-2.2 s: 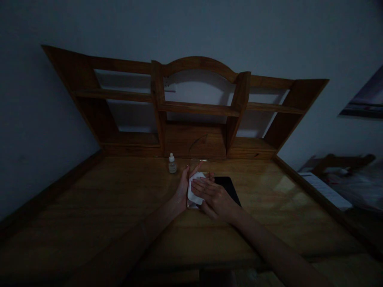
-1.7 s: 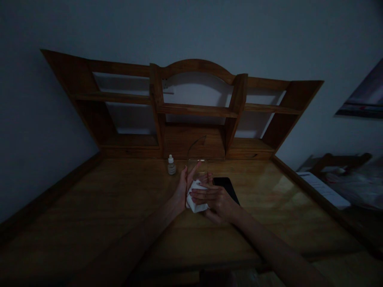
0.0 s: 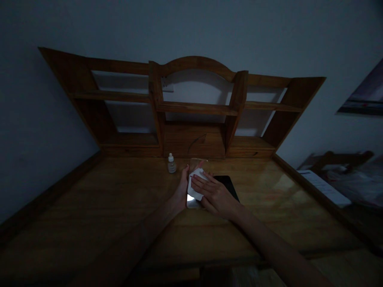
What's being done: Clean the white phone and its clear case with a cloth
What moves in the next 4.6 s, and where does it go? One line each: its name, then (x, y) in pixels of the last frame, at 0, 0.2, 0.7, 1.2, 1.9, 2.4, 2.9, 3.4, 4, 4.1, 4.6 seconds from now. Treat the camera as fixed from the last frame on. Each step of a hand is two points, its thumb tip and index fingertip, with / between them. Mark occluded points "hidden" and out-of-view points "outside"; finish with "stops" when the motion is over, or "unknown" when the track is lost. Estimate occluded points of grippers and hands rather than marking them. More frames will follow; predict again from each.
white cleaning cloth: (197, 184) (197, 189) (200, 197) (205, 184) (205, 174) (206, 188) (203, 188) (202, 186) (205, 177) (205, 176) (208, 168)
left hand: (192, 167)/(206, 166) (191, 166)/(204, 164) (186, 164)/(198, 161) (185, 164)/(197, 160) (187, 165)/(200, 161) (184, 164)/(196, 161) (180, 163)/(192, 159) (183, 162)/(196, 159) (189, 165)/(200, 162) (189, 165)/(201, 163) (192, 167)/(203, 166)
right hand: (203, 198)/(189, 186) (204, 203)/(188, 195) (207, 205)/(196, 208) (208, 197)/(200, 189) (210, 188)/(201, 174) (209, 200)/(201, 198) (207, 200)/(201, 195) (204, 193)/(201, 187) (207, 185)/(203, 176) (207, 185)/(203, 176) (212, 180)/(207, 167)

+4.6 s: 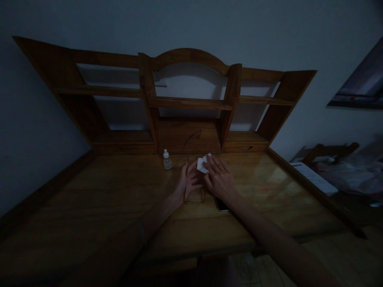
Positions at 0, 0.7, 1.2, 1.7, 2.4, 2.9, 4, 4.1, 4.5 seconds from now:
left hand: (188, 163)/(199, 161) (188, 162)/(199, 161) (190, 164)/(202, 163) (193, 166)/(207, 168) (194, 167)/(208, 168) (192, 166)/(205, 168) (196, 168)/(208, 170) (196, 168)/(208, 169) (193, 167)/(205, 166)

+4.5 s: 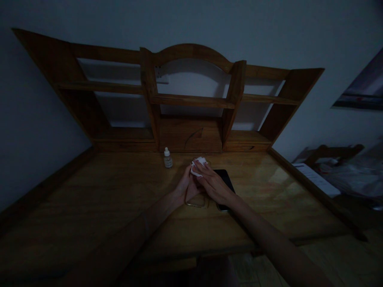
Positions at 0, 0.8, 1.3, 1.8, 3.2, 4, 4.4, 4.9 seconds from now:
clear phone case: (197, 182) (196, 179) (196, 177) (194, 178) (190, 177) (196, 180) stops
white cleaning cloth: (199, 167) (195, 169) (194, 170) (192, 174) (191, 186) (196, 191) (199, 190) (202, 190)
left hand: (194, 166)/(206, 165) (191, 164)/(201, 163) (188, 162)/(199, 163) (187, 163)/(201, 162) (182, 162)/(196, 163) (190, 164)/(204, 165) stops
right hand: (199, 178)/(190, 167) (196, 182)/(186, 171) (195, 183)/(186, 171) (194, 186)/(184, 174) (194, 193)/(184, 195) (197, 188)/(185, 182) (200, 188)/(195, 198) (204, 185)/(206, 198)

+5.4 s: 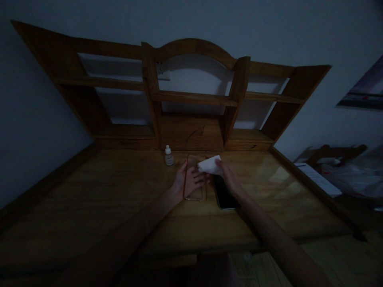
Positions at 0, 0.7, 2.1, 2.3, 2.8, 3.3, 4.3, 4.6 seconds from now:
white cleaning cloth: (210, 165) (195, 174) (197, 169) (194, 176) (203, 184) (213, 167) (217, 161) (231, 149)
right hand: (219, 160)/(208, 158) (197, 188)/(186, 180) (198, 181)/(188, 167) (197, 189)/(184, 182) (207, 184)/(198, 193) (221, 162)/(215, 166) (226, 155)/(215, 156) (233, 153)/(228, 147)

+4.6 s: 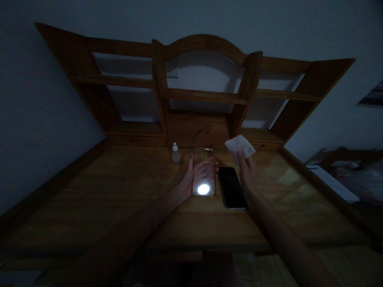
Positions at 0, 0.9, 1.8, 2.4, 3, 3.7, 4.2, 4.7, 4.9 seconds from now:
white cleaning cloth: (239, 148) (201, 183) (203, 168) (203, 176) (223, 166) (229, 161) (232, 160) (224, 161) (219, 163)
left hand: (195, 155)/(213, 159) (186, 154)/(204, 155) (194, 156)/(211, 158) (189, 157)/(204, 158) (189, 155)/(205, 157) (191, 154)/(205, 158) (201, 161)/(203, 159) (202, 160)/(203, 153) (203, 160)/(207, 156)
right hand: (241, 152)/(236, 146) (209, 195)/(196, 193) (207, 180)/(197, 168) (209, 186)/(198, 182) (231, 161)/(226, 162) (237, 157)/(235, 152) (240, 156)/(238, 152) (231, 157)/(225, 158) (224, 160)/(217, 164)

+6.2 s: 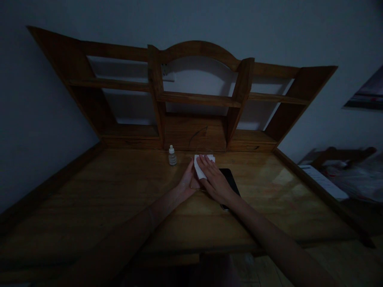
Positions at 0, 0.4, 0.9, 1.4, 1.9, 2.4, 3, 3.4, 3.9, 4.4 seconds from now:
white cleaning cloth: (201, 168) (203, 166) (201, 168) (193, 179) (194, 178) (194, 177) (205, 167) (213, 160) stops
left hand: (195, 159)/(207, 158) (195, 161)/(205, 160) (194, 161)/(205, 160) (187, 159)/(203, 158) (188, 158)/(202, 156) (190, 158)/(203, 155) (192, 158)/(205, 156) (197, 159)/(212, 162) stops

